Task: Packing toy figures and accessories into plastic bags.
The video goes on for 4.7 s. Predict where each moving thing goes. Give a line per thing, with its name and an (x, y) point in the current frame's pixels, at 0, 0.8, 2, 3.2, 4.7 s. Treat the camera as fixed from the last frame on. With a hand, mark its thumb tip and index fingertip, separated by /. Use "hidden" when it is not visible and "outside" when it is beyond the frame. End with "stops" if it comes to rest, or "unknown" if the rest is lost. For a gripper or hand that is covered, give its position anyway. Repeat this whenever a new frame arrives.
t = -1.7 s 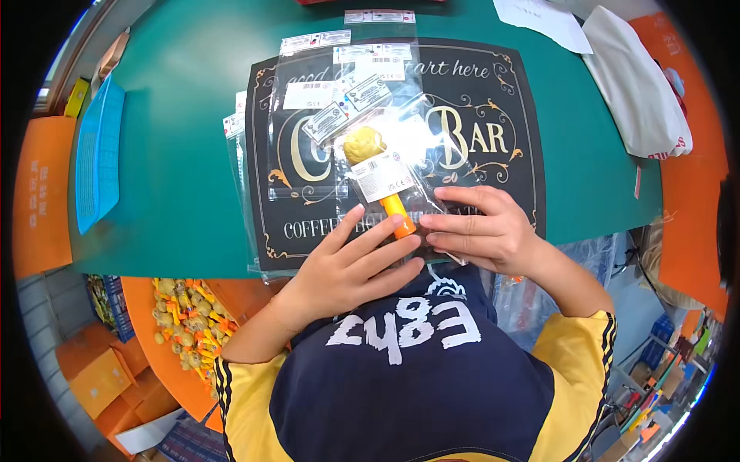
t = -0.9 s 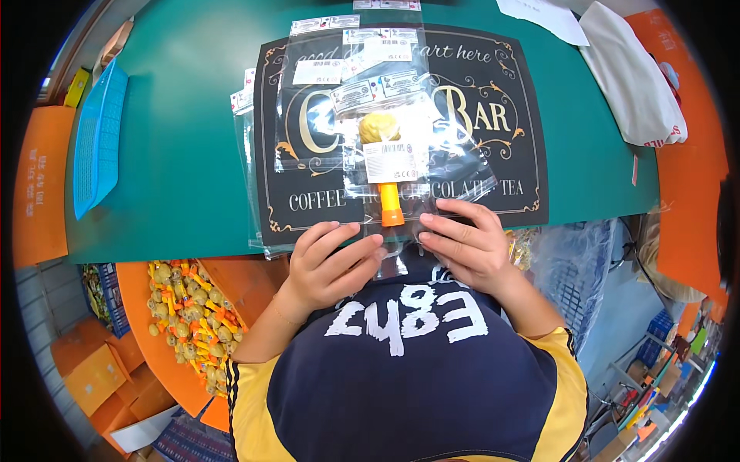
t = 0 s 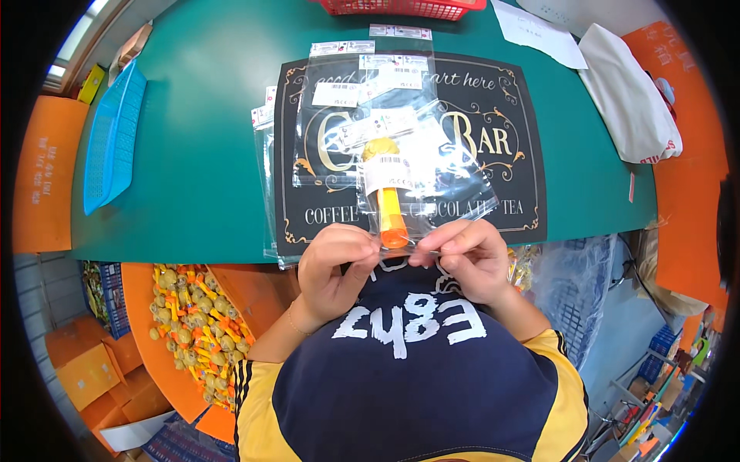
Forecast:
yellow toy figure in clear bag: (387, 176) (388, 174) (388, 178) (391, 181) (401, 183)
left hand: (380, 257)/(367, 251) (372, 232)/(369, 243) (383, 232)/(371, 242) stops
right hand: (444, 261)/(448, 253) (426, 224)/(437, 224) (449, 210)/(455, 179) (426, 221)/(430, 222) (437, 226)/(439, 218)

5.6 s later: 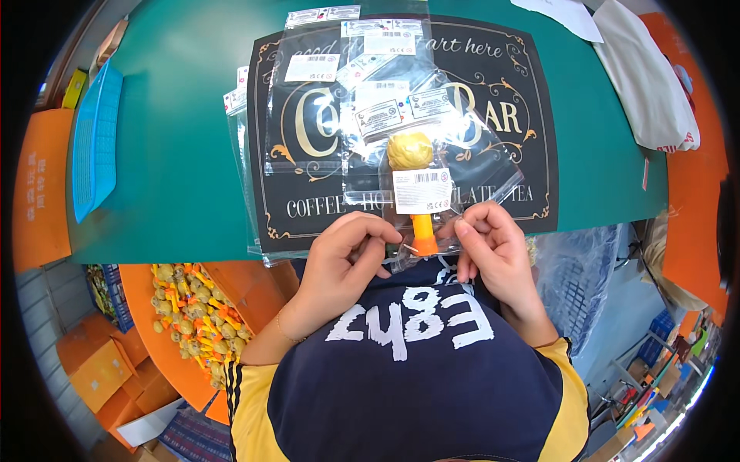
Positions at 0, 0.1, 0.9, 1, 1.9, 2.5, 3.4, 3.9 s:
yellow toy figure in clear bag: (417, 181) (420, 181) (422, 181) (423, 180) (568, 167) (609, 243) hidden hidden
loose pile of clear labelled bags: (368, 95) (368, 95) (368, 95) (368, 95) (368, 95) (375, 99) (393, 88) (393, 88)
thin stack of clear plastic bags: (240, 162) (240, 162) (240, 162) (240, 162) (240, 162) (240, 162) (240, 162) (214, 191)
left hand: (383, 242)/(393, 239) (382, 242)/(393, 238) (388, 239)/(355, 181) (400, 240)/(368, 179) (391, 239)/(399, 197) (341, 213)/(328, 142) (184, 178)/(167, 123) (162, 208)/(148, 155)
right hand: (462, 225)/(461, 226) (463, 224)/(463, 225) (460, 224)/(461, 226) (460, 225)/(462, 225) (569, 205)/(573, 170) (616, 246)/(613, 242) (545, 214)/(546, 178) (219, 139)/(176, 148)

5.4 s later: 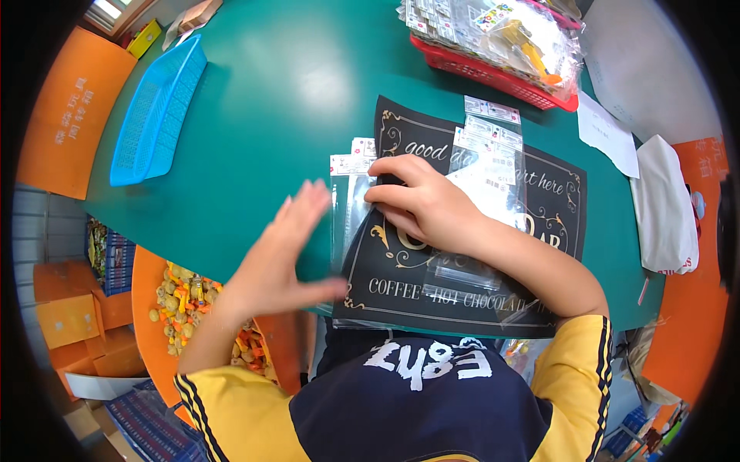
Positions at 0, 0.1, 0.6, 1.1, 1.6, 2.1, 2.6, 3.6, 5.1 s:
black coffee bar placemat: (468, 223) (468, 221) (471, 233) (470, 242) (487, 231) (504, 228) stops
thin stack of clear plastic bags: (349, 219) (345, 220) (352, 233) (356, 249) (373, 205) (389, 123) stops
left hand: (346, 285)/(328, 195) (349, 327)/(341, 246) (348, 308)/(348, 249) (325, 263)/(319, 224) (382, 182)/(388, 182) (435, 213)/(447, 188) (514, 243)/(519, 199) (511, 180)/(517, 163) (531, 253)/(534, 227)
right hand: (387, 209)/(374, 197) (381, 207)/(368, 197) (391, 226)/(373, 221) (394, 236)/(375, 230) (408, 212)/(394, 202) (543, 219)/(553, 172) (553, 237)/(553, 223) (564, 253)/(568, 250) (578, 46)/(582, 37)

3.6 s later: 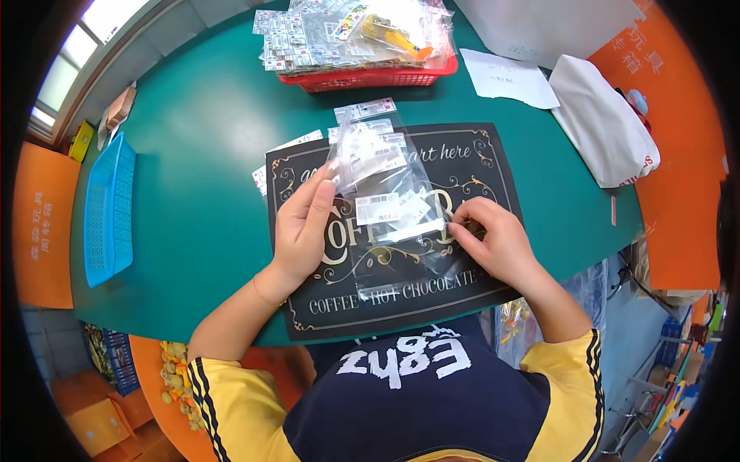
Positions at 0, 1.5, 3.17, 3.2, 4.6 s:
blue plastic basket: (109, 211) (109, 211) (63, 85) (54, 110) (118, 251)
left hand: (335, 190)/(350, 168) (398, 245)/(395, 218) (144, 338)/(145, 350) (145, 341)/(148, 355) (116, 301)/(112, 300)
right hand: (454, 229)/(459, 224) (376, 22)/(380, 9) (136, 31)/(126, 5) unknown

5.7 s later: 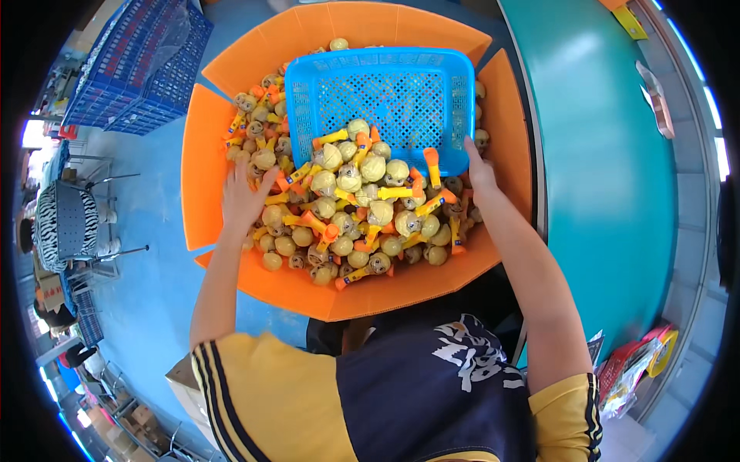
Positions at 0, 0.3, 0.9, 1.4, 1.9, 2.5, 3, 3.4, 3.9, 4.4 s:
blue plastic basket: (382, 112) (373, 77) stops
large handful of yellow toy figures: (376, 214) (372, 218) (389, 228) (381, 159) (359, 105) (359, 105) (359, 105) hidden hidden hidden
small handful of yellow toy figures: hidden hidden hidden hidden hidden (402, 196) (400, 198) (375, 50) (363, 61) hidden
left hand: (275, 175)/(242, 157) (292, 205)/(290, 212) (351, 199)/(372, 207) (351, 113)/(383, 110) (333, 113)/(327, 107) (379, 170)/(349, 168) (399, 177)/(373, 170) (345, 28)/(353, 25) (413, 151)/(409, 126) (417, 149)/(407, 94)
right hand: (463, 142)/(463, 160) (435, 184)/(448, 196) (416, 188)/(418, 204) (436, 119)/(397, 128) (444, 146)/(448, 149) (409, 169)/(415, 179) (398, 171)/(391, 191) (405, 48)/(402, 49) (421, 112)/(419, 95) (410, 146)/(411, 111)

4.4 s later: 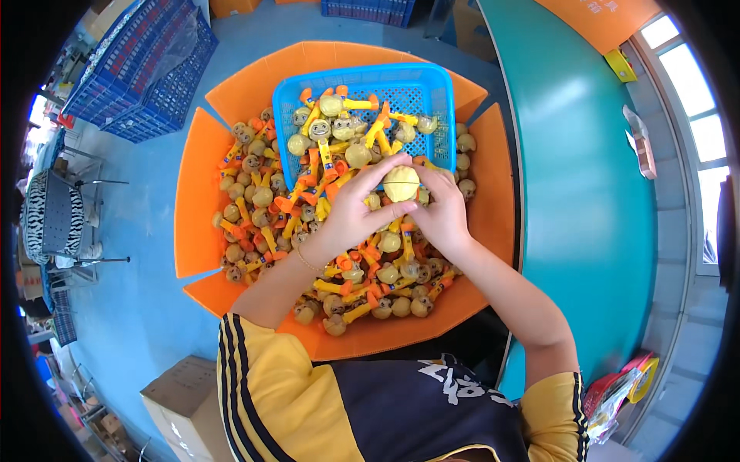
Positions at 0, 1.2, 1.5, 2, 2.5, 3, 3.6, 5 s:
yellow toy figure with split head: (401, 185) (430, 224) (424, 234) (425, 250) (419, 245) (422, 244) (425, 253) (412, 258)
left hand: (413, 213)/(407, 159) (431, 254)/(435, 198) (418, 258)/(428, 214) (416, 271)/(427, 240) (413, 265)/(407, 233) (411, 265)/(410, 236) (416, 244)/(419, 220) (401, 227)/(427, 228)
right hand: (404, 205)/(408, 172) (436, 240)/(442, 199) (432, 254)/(427, 211) (430, 269)/(422, 223) (451, 252)/(438, 211) (453, 238)/(440, 202) (437, 240)/(422, 218) (439, 233)/(428, 229)

